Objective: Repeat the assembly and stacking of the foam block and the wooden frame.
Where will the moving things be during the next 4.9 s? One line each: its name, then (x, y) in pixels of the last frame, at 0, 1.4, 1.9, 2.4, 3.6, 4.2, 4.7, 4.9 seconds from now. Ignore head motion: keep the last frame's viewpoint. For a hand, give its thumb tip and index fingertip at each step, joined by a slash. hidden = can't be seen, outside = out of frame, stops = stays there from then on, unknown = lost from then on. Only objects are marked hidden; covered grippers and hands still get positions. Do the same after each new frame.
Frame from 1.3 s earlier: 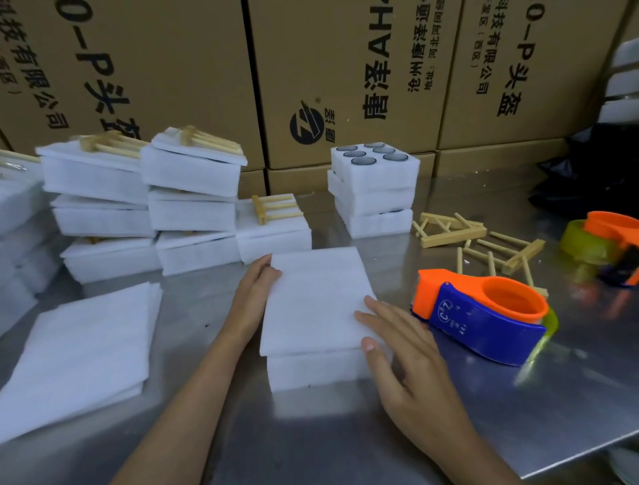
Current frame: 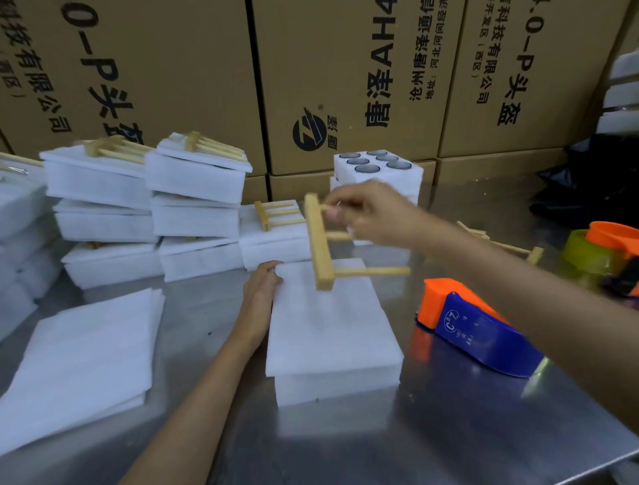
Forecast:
white foam block: (335, 378) (344, 376) (345, 375) (364, 372) stops
white foam sheet: (332, 320) (351, 324) (358, 316) (375, 311) stops
wooden frame with three pegs: (337, 243) (328, 297) stops
orange and blue tape dispenser: (474, 325) (420, 285) (429, 273) (442, 272) (442, 260) (434, 262) stops
left hand: (280, 276)/(290, 265) (277, 278)/(270, 259) (276, 278)/(277, 265) (269, 260)/(269, 247) (395, 247)/(405, 249) (400, 245)/(403, 246) (407, 241)/(410, 243) (415, 237)/(415, 240)
right hand: (327, 208)/(324, 213) (433, 255)/(436, 262) (439, 250)/(431, 264) (453, 242)/(438, 257) (464, 233)/(440, 249) (455, 232)/(431, 245) (456, 234)/(428, 244) (465, 239)/(433, 252)

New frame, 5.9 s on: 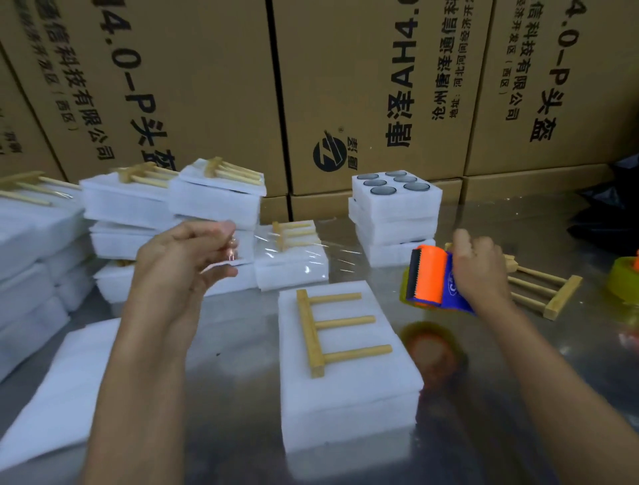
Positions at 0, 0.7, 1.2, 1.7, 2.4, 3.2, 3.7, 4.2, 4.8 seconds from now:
orange and blue tape dispenser: (444, 280) (492, 303) (487, 301) (485, 302) (478, 301) (492, 301) (513, 309) (488, 319) (495, 315)
left hand: (229, 229)/(230, 228) (223, 339)/(224, 348) (279, 359)/(272, 331) (406, 277)/(411, 277) (402, 286)/(404, 310) (426, 289)/(414, 305) (438, 290)/(423, 297) (441, 314)/(428, 323) (436, 306)/(424, 317)
right hand: (458, 232)/(454, 261) (448, 250)/(470, 267) (447, 250)/(464, 267) (445, 252)/(463, 269) (457, 254)/(469, 267) (445, 254)/(469, 268) (464, 259)/(492, 274) (450, 263)/(468, 275) (463, 259)/(487, 279)

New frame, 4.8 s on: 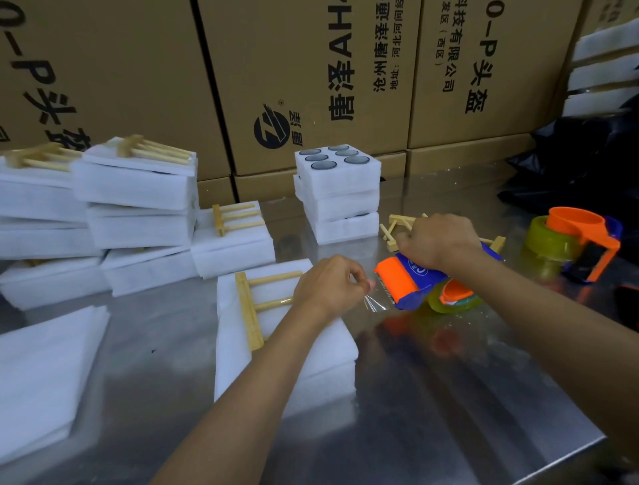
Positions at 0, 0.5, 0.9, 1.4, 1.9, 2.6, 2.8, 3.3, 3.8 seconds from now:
orange and blue tape dispenser: (427, 279) (429, 280) (423, 284) (421, 280) (419, 278) (452, 295) (480, 297) stops
left hand: (375, 277)/(364, 288) (382, 277)/(371, 287) (384, 283)/(374, 285) (386, 283)/(375, 286) (375, 268)/(373, 275) (360, 263)/(384, 270) (357, 261)/(381, 268) (361, 261)/(378, 278) (363, 277)/(363, 264)
right hand: (399, 229)/(421, 246) (404, 230)/(425, 247) (406, 237)/(421, 250) (407, 237)/(424, 243) (410, 234)/(420, 248) (473, 265)/(482, 254) (389, 277)/(393, 240) (394, 290)/(383, 277) (384, 290)/(381, 283)

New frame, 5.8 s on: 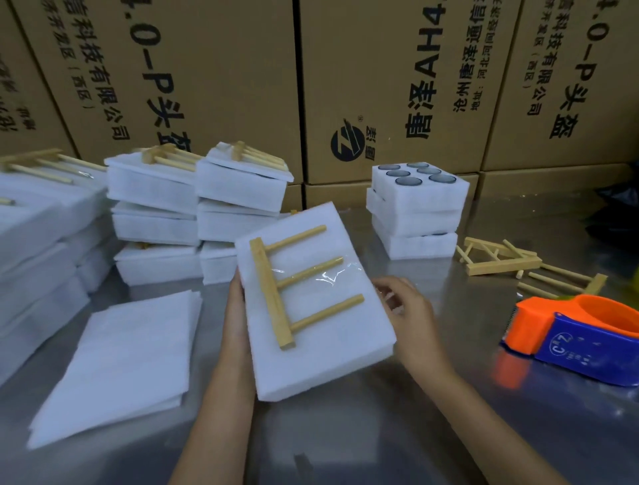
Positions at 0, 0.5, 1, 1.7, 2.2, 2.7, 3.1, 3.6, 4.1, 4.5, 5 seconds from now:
white foam block: (321, 365) (324, 366) (327, 367) (351, 342) (351, 323) (350, 331) (357, 276) (311, 224) stops
white foam sheet: (313, 295) (317, 301) (321, 307) (348, 275) (347, 282) (344, 273) (359, 225) (313, 200) (318, 201) stops
wooden frame with three pegs: (297, 281) (303, 283) (310, 286) (346, 259) (334, 270) (334, 264) (352, 218) (315, 191) stops
white foam block with six cups: (419, 187) (419, 187) (419, 187) (419, 187) (419, 187) (419, 187) (419, 187) (419, 187) (409, 185) (411, 186) (360, 284)

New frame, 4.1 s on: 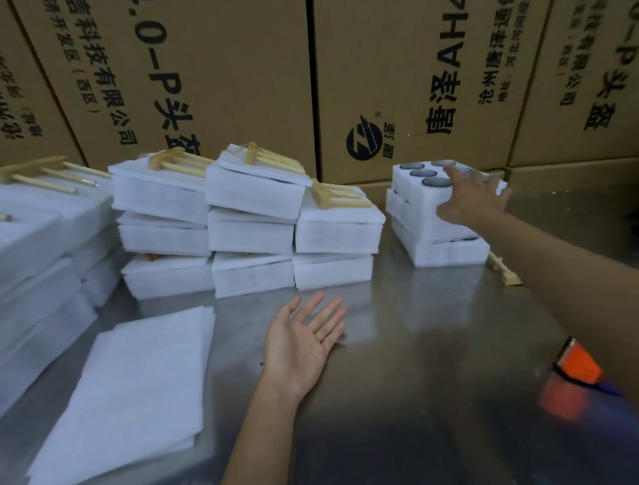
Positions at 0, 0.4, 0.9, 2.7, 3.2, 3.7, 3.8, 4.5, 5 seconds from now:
white foam block with six cups: (439, 186) (443, 187) (400, 309) (400, 414) (400, 414) (411, 422) (409, 422) stops
white foam sheet: (135, 390) (135, 390) (135, 390) (352, 315) (387, 344) (395, 348) (396, 348) (397, 357) (395, 366)
wooden frame with three pegs: (507, 272) (507, 272) (507, 272) (507, 272) (507, 272) (533, 277) (532, 282) (417, 337) (401, 354)
left hand: (305, 301)/(327, 297) (309, 301)/(329, 298) (304, 289)/(323, 288) (304, 293)/(328, 297) (341, 307)/(345, 299) (352, 303)/(326, 272) (350, 302)/(326, 274) (348, 301)/(340, 286) (344, 302)/(329, 277)
right hand: (444, 209)/(447, 173) (456, 202)/(446, 183) (445, 392)/(414, 352) (411, 345)/(373, 319) (460, 324)/(435, 306) (526, 291)/(525, 280) (521, 292)/(526, 278) (356, 256)/(373, 252) (362, 302)/(361, 277)

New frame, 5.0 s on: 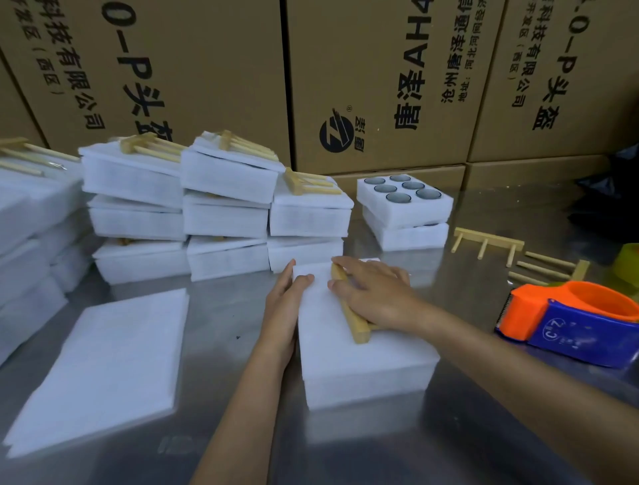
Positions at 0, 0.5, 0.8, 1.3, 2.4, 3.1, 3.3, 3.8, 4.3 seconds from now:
orange and blue tape dispenser: (573, 322) (573, 322) (573, 322) (573, 322) (587, 294) (488, 266) (529, 268) (541, 291) (532, 299)
white foam block with six cups: (367, 380) (359, 383) (359, 385) (363, 378) (385, 397) stops
white foam sheet: (359, 335) (352, 336) (352, 338) (363, 321) (386, 339) stops
wooden frame with three pegs: (357, 308) (329, 313) (330, 314) (372, 310) stops
left hand: (314, 278)/(301, 257) (312, 269)/(303, 257) (317, 269)/(301, 259) (317, 271)/(307, 269) (459, 271)/(496, 265) (396, 233)/(396, 242) (231, 220)/(231, 220) (255, 312)/(257, 312) (299, 335)/(297, 321)
right hand: (330, 276)/(330, 256) (310, 276)/(310, 255) (316, 276)/(311, 255) (401, 257)/(395, 240) (568, 205)/(560, 270) (456, 192)/(477, 237) (479, 200)/(505, 232) (484, 239)/(513, 254) (480, 247)/(511, 266)

